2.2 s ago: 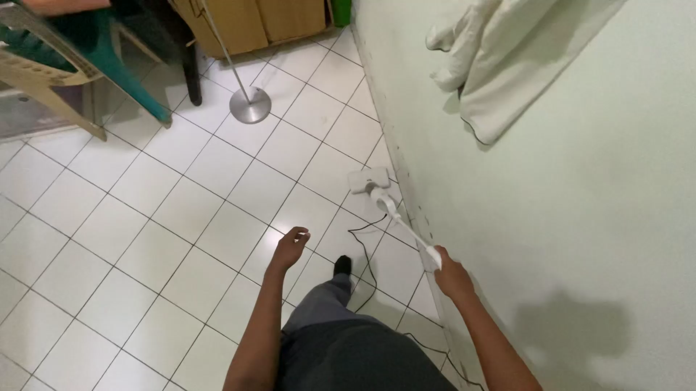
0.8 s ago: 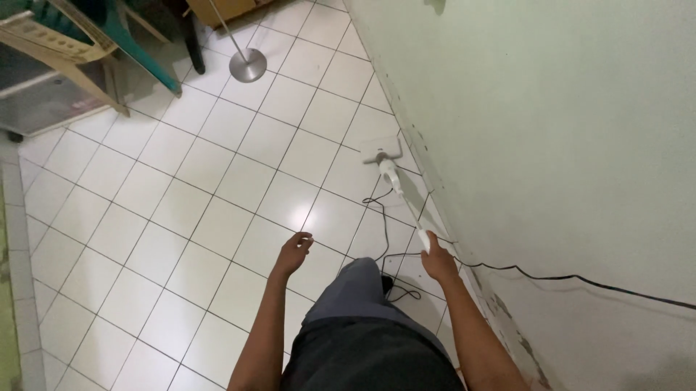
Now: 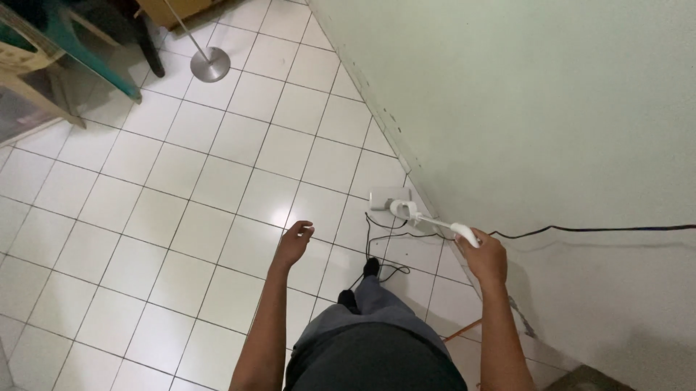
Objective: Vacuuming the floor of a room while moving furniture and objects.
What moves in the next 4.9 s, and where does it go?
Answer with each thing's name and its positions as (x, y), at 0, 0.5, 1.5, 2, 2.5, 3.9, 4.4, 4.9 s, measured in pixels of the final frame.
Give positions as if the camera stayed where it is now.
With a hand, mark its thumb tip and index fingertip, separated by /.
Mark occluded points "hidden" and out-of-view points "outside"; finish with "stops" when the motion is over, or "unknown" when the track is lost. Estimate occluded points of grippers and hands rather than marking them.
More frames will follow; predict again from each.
white corded stick vacuum cleaner: (409, 212) (403, 209) (421, 173) (419, 174) (388, 157) (429, 315) (443, 311) (480, 336)
left hand: (312, 229)/(310, 224) (325, 256)/(324, 251) (349, 245)/(345, 244) (356, 251)/(351, 249) (345, 295)/(339, 293) (365, 374)/(362, 370) (409, 356)/(401, 350) (425, 361)/(416, 356)
right hand: (456, 238)/(467, 233) (456, 234)/(464, 232) (470, 191)/(476, 187) (467, 193)/(471, 188) (427, 194)/(430, 183) (503, 338)/(503, 329) (510, 331)/(502, 314) (565, 344)/(541, 323)

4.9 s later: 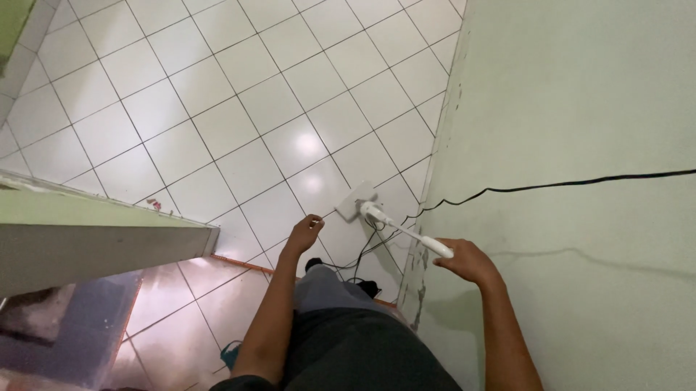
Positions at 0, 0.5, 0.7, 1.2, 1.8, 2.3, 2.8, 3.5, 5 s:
white corded stick vacuum cleaner: (380, 215) (326, 203) (301, 194) (317, 194) (262, 174) (210, 132) (210, 106) (135, 108) outside
left hand: (323, 222)/(320, 220) (281, 229)/(278, 228) (259, 232)/(257, 231) (236, 254)/(236, 254) (213, 226)/(214, 227) (208, 205)/(207, 208) (217, 180)/(217, 185) (183, 171)/(184, 175) (101, 156)/(110, 164)
right hand: (435, 263)/(431, 243) (390, 237)/(374, 218) (364, 225)/(349, 207) (408, 211)/(400, 202) (351, 185)/(348, 180) (288, 134)/(286, 131) (277, 80)/(276, 83) (200, 76)/(194, 75) (10, 83)/(14, 85)

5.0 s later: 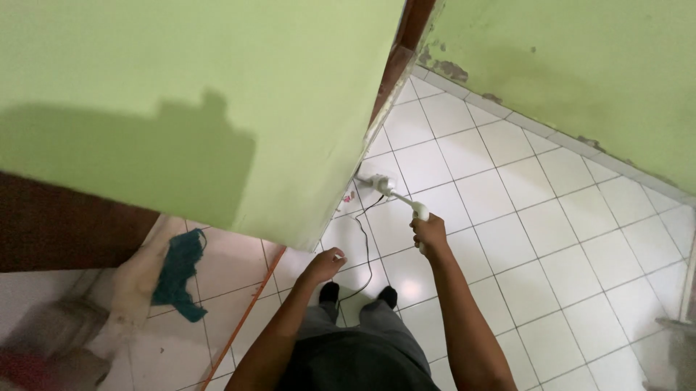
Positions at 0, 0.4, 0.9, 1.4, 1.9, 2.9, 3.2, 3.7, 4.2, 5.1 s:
white corded stick vacuum cleaner: (386, 189) (359, 241) (341, 300) (326, 361) (330, 321) (298, 364) (299, 353) (313, 327) (319, 356) (343, 278)
left hand: (346, 260)/(342, 257) (330, 282)/(327, 278) (294, 342)/(294, 337) (268, 371)/(268, 363) (263, 378)/(264, 370) (259, 380)/(260, 369) (251, 382)/(252, 372) (252, 382)/(252, 373) (252, 387)/(254, 375) (287, 345)/(287, 337)
right hand: (414, 222)/(413, 222) (380, 284)/(378, 281) (358, 350)/(366, 356) outside (335, 389)/(350, 387) outside outside (325, 384)/(338, 390) outside (361, 336)/(373, 342)

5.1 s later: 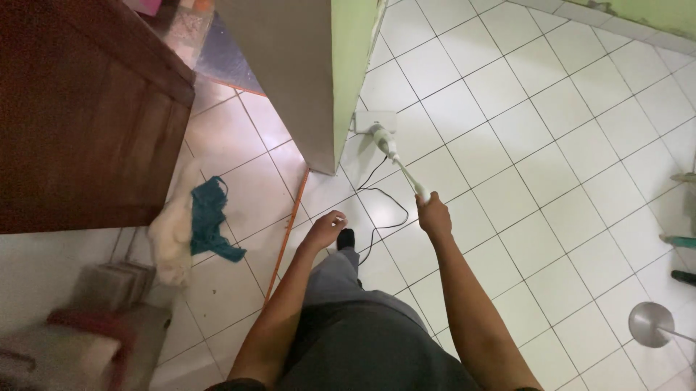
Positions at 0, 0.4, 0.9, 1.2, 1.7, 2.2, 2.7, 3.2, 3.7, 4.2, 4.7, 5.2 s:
white corded stick vacuum cleaner: (388, 148) (397, 149) (422, 100) (428, 53) (413, 50) (401, 108) (393, 116) (390, 140) (412, 169) (445, 203) (462, 240) (456, 251)
left hand: (346, 221)/(343, 218) (358, 191)/(355, 188) (371, 174)/(368, 173) (377, 164)/(370, 164) (381, 156)/(373, 156) (376, 172)/(369, 171) (364, 182)/(359, 181) (360, 196)/(355, 194) (370, 212)/(366, 209) (369, 242)/(364, 239) (385, 291)/(380, 289) (393, 285)/(390, 282)
right hand: (417, 195)/(428, 201) (439, 180)/(445, 192) (477, 134)/(475, 136) (466, 76)/(466, 79) (442, 85)/(443, 82) (451, 138)/(450, 135) (430, 121)/(431, 133) (427, 144)/(436, 165) (462, 185)/(468, 208) (505, 220)/(504, 235) (508, 262)/(507, 269) (499, 268)/(504, 280)

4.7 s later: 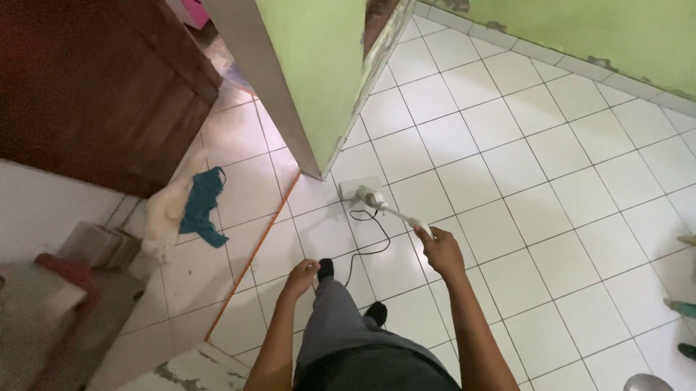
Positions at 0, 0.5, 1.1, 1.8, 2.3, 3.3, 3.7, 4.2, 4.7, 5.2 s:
white corded stick vacuum cleaner: (377, 202) (375, 216) (363, 202) (372, 220) (363, 204) (364, 200) (375, 210) (370, 166) (394, 87) (415, 64)
left hand: (318, 263)/(317, 263) (328, 259)/(327, 257) (327, 264)/(326, 263) (322, 276)/(321, 275) (311, 275)/(309, 272) (316, 261)/(317, 260) (294, 238)/(294, 238) (297, 207)/(296, 207) (327, 163)/(325, 164) (346, 126)/(343, 128)
right hand: (414, 226)/(420, 240) (410, 236)/(419, 254) (401, 231)/(414, 240) (421, 253)/(433, 261) (405, 244)/(422, 243) (402, 238)/(416, 243) (422, 236)/(440, 249) (404, 207)/(414, 217) (409, 128)/(419, 140) (437, 100)/(446, 114)

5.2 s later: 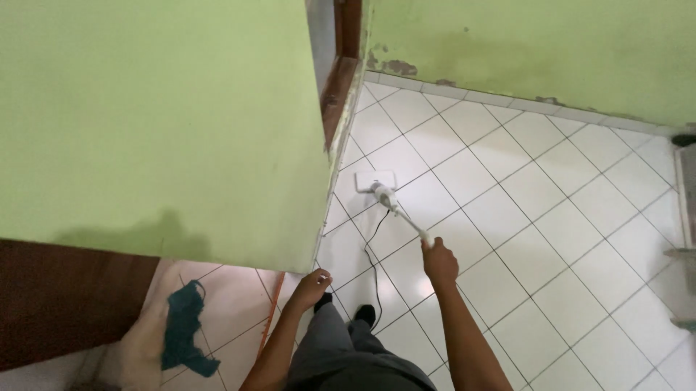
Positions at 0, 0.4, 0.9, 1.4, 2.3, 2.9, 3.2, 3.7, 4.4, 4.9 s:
white corded stick vacuum cleaner: (389, 201) (436, 236) (439, 199) (437, 127) (438, 122) (483, 203) (484, 219) (480, 193) (486, 201) (472, 225)
left hand: (331, 278)/(328, 276) (351, 260)/(347, 257) (368, 238)/(365, 235) (368, 176)/(365, 177) (382, 157)/(379, 158) (415, 184)/(412, 186) (425, 190)/(423, 192) (415, 176)/(412, 179) (416, 184)/(412, 186) (417, 223)/(414, 222)
right hand: (422, 240)/(434, 248) (483, 280)/(493, 302) (478, 246)/(489, 251) (483, 163)/(490, 167) (484, 169)/(488, 190) (538, 260)/(543, 272) (530, 271)/(549, 282) (521, 229)/(532, 229) (530, 227)/(532, 227) (482, 237)/(486, 237)

